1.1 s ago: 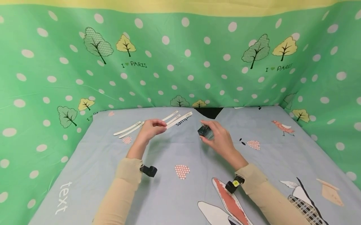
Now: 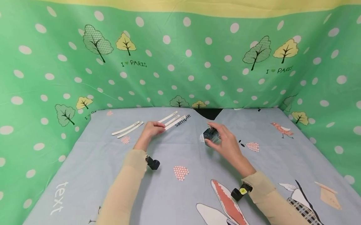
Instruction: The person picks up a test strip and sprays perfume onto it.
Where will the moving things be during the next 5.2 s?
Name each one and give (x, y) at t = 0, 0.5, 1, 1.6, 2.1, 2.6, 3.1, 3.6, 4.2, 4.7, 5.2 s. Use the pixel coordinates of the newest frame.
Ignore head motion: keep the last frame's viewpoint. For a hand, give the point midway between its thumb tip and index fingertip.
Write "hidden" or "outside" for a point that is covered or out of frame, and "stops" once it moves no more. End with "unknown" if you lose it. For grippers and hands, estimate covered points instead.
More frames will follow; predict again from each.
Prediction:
white paper test strip: (130, 131) (130, 131) (130, 131) (130, 131) (130, 131) (130, 131) (130, 131) (129, 130) (131, 130) (133, 127) (141, 123)
left hand: (162, 129) (163, 130) (155, 129) (138, 124) (126, 124) (117, 127) (114, 133) (116, 136) (116, 138) (120, 136) (128, 131)

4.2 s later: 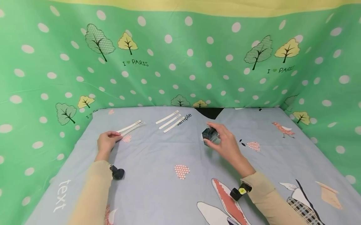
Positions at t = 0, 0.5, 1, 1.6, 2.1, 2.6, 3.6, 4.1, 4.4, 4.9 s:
white paper test strip: (133, 129) (135, 126) (144, 121) (162, 119) (172, 122) (177, 122) stops
left hand: (117, 136) (121, 135) (129, 130) (146, 127) (156, 129) (161, 131) (163, 130) stops

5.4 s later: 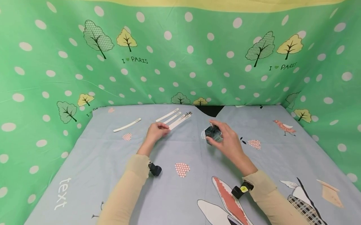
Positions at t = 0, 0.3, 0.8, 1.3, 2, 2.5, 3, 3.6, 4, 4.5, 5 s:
white paper test strip: (127, 126) (127, 126) (127, 126) (127, 126) (127, 126) (127, 126) (127, 126) (125, 126) (126, 126) (131, 126) (137, 125)
left hand: (166, 131) (167, 132) (166, 133) (159, 129) (140, 126) (122, 123) (111, 126) (111, 131) (111, 131) (115, 131) (121, 129)

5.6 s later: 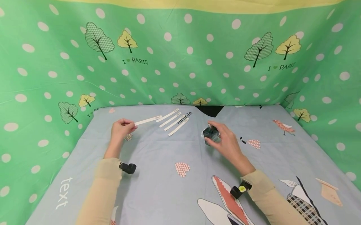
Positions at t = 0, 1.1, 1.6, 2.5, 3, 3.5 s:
white paper test strip: (147, 121) (166, 121) (172, 121) (177, 121) (169, 113) (160, 110)
left hand: (130, 125) (148, 123) (154, 123) (159, 122) (152, 116) (146, 115)

